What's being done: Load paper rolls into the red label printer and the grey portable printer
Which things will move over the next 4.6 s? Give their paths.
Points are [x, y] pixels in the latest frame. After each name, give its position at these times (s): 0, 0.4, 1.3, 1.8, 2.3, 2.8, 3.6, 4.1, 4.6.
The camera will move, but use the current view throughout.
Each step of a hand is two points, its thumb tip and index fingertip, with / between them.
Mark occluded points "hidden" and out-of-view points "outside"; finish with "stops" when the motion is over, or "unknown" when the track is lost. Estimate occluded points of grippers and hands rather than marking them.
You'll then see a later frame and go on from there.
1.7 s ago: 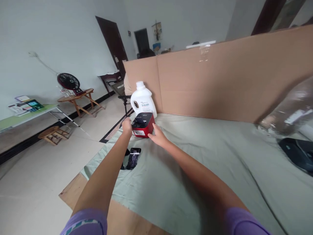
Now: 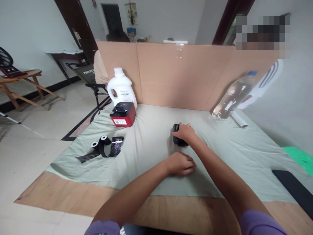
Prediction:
left hand: [193, 170]/[194, 170] [172, 137]/[173, 126] [170, 141]/[174, 128] [170, 142]/[174, 130] [169, 142]/[173, 129] [170, 140]/[171, 127] [170, 140]/[175, 129] stops
right hand: [172, 133]/[181, 127] [187, 127]/[184, 122] [190, 128]/[188, 123] [189, 128]/[186, 125] stops

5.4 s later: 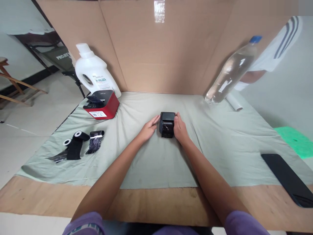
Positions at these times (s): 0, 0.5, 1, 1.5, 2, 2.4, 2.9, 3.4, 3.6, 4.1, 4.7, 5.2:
black paper roll with white core: [81, 136] [81, 136] [81, 136] [81, 136] [81, 136] [81, 136] [81, 136] [76, 133] [103, 128] [163, 113] [167, 115] [167, 116]
black paper roll with white core: hidden hidden [168, 117] [166, 109] [96, 139] [102, 144] [99, 142] stops
left hand: [156, 127]/[159, 114] [162, 109]/[163, 106] [167, 117]/[168, 117] [165, 111]/[167, 107] [100, 127]/[94, 132] [108, 130]/[100, 136] [51, 145]/[60, 136] [80, 134]/[76, 131] [109, 125]/[101, 126] [163, 119]/[157, 114] [171, 135]/[167, 127] [169, 133]/[165, 127]
right hand: [175, 116]/[174, 111] [175, 117]/[174, 111] [176, 116]/[175, 111] [175, 117]/[175, 111] [177, 116]/[176, 111] [177, 116]/[175, 112] [177, 115]/[175, 112] [174, 117]/[173, 114] [160, 116]/[158, 116] [166, 111]/[159, 104] [168, 116]/[164, 111] [167, 115]/[163, 112]

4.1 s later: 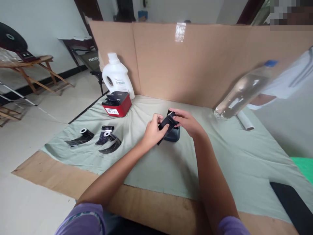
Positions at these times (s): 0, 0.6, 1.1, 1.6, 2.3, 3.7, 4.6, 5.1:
grey portable printer: [173, 133] [173, 133] [173, 133] [173, 133] [170, 133] [234, 129] [236, 132] [236, 132]
left hand: [169, 125]/[164, 119] [174, 142]/[172, 134] [173, 139]/[170, 134] [172, 140]/[169, 134] [171, 143]/[172, 139] [177, 151]/[179, 146] [99, 98]/[99, 96] unknown
right hand: [173, 118]/[168, 111] [174, 123]/[171, 118] [173, 123]/[170, 119] [174, 121]/[175, 117] [175, 125]/[175, 118] [229, 129]/[242, 122] [153, 121]/[157, 109] [117, 113]/[131, 97]

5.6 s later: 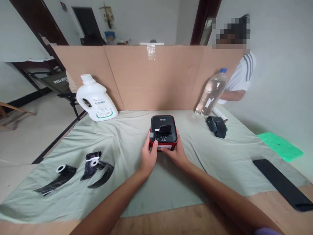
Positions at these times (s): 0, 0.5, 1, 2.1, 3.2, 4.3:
red label printer with black lid: [163, 133] [163, 136] [163, 137] [163, 137] [163, 138] [163, 139]
left hand: [156, 140]/[151, 131] [156, 145]/[150, 134] [156, 145]/[151, 135] [156, 141]/[153, 144] [151, 142]/[150, 136] [161, 132]/[162, 134]

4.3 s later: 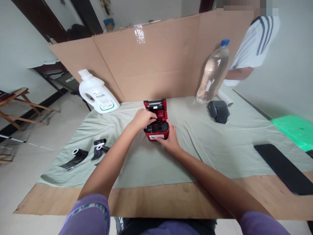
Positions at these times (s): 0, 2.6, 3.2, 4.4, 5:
black paper roll with white core: [101, 149] [128, 121] [144, 120] [152, 119] [153, 128]
black paper roll with white core: [156, 121] [85, 147] stops
left hand: [154, 120]/[156, 121] [131, 122]/[138, 114] [149, 136]/[157, 133] [156, 140]/[160, 134] [153, 140]/[160, 135]

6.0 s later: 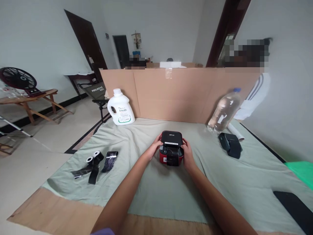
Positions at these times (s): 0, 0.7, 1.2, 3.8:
red label printer with black lid: [171, 148] [171, 147] [172, 147] [122, 130]
left hand: [162, 143]/[165, 133] [163, 144]/[164, 132] [163, 139]/[165, 132] [109, 128]/[113, 126]
right hand: [181, 144]/[181, 138] [181, 146]/[180, 137] [182, 142]/[181, 136] [213, 137]/[215, 132]

